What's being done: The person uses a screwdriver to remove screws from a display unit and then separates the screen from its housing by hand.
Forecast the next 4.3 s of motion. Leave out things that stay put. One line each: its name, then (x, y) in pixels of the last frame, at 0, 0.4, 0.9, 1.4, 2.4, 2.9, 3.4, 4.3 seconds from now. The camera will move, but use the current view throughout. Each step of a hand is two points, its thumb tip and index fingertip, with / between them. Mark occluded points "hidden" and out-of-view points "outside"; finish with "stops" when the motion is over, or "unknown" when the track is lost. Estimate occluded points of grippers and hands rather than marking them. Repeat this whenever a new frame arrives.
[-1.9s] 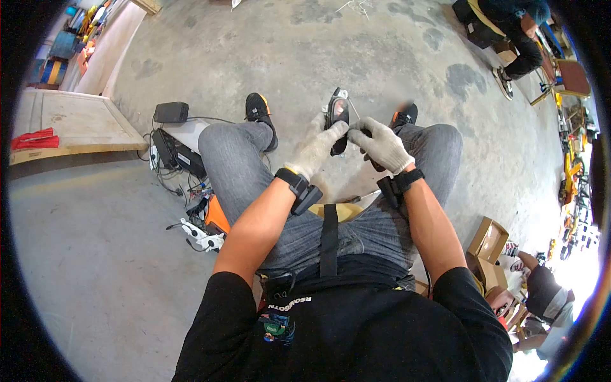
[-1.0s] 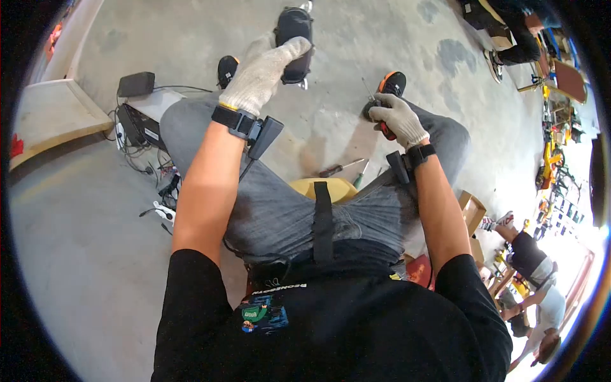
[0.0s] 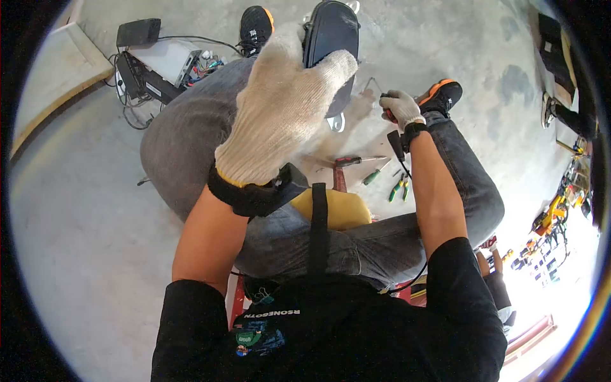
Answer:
black oval display unit with metal brackets: (331, 55) (336, 61) (346, 78) (362, 129) (363, 134) (364, 137) (363, 133) (350, 128)
screwdriver with red and black handle: (386, 102) (385, 104) (408, 114) (417, 203) (414, 201) (414, 200) (415, 199) (422, 167)
left hand: (344, 59)/(323, 58) (343, 55)/(322, 58) (352, 74)/(374, 58) (374, 134)/(386, 115) (378, 131)/(381, 125) (378, 134)/(385, 129) (377, 135)/(381, 128) (364, 125)/(366, 119)
right hand: (380, 100)/(382, 101) (382, 100)/(383, 103) (408, 122)/(410, 109) (426, 227)/(425, 188) (424, 223)/(421, 191) (424, 221)/(420, 189) (427, 223)/(424, 188) (455, 189)/(455, 164)

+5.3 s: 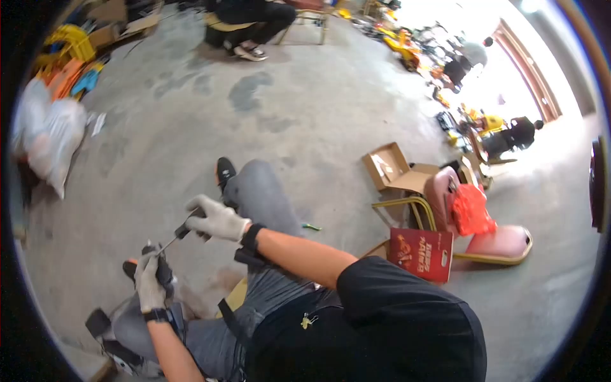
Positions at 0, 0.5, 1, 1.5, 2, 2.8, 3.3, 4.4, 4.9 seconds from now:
black oval display unit with metal brackets: (159, 269) (159, 268) (160, 268) (156, 265) (156, 263) (155, 259) (153, 252) stops
left hand: (154, 256)/(158, 254) (154, 257)/(157, 255) (156, 257)/(160, 254) (152, 261)/(147, 253) (157, 261)/(149, 254) (159, 260)/(150, 256) (157, 260)/(148, 254) (154, 263)/(146, 259) (155, 261)/(140, 251)

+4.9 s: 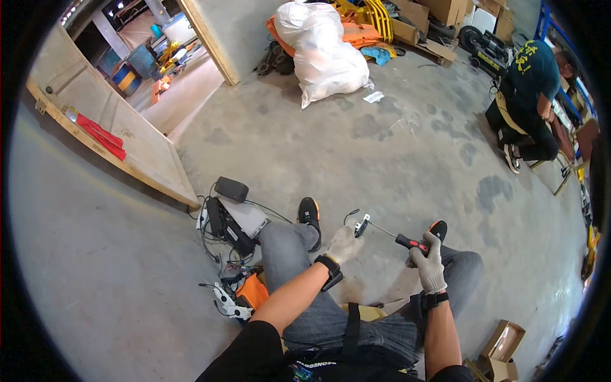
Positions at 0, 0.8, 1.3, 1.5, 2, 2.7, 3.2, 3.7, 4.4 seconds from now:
right hand: (415, 250)/(426, 235) (416, 246)/(420, 240) (414, 245)/(413, 244) (411, 247)/(418, 239) (409, 248)/(411, 243) (410, 247)/(414, 243) (412, 245)/(418, 241) stops

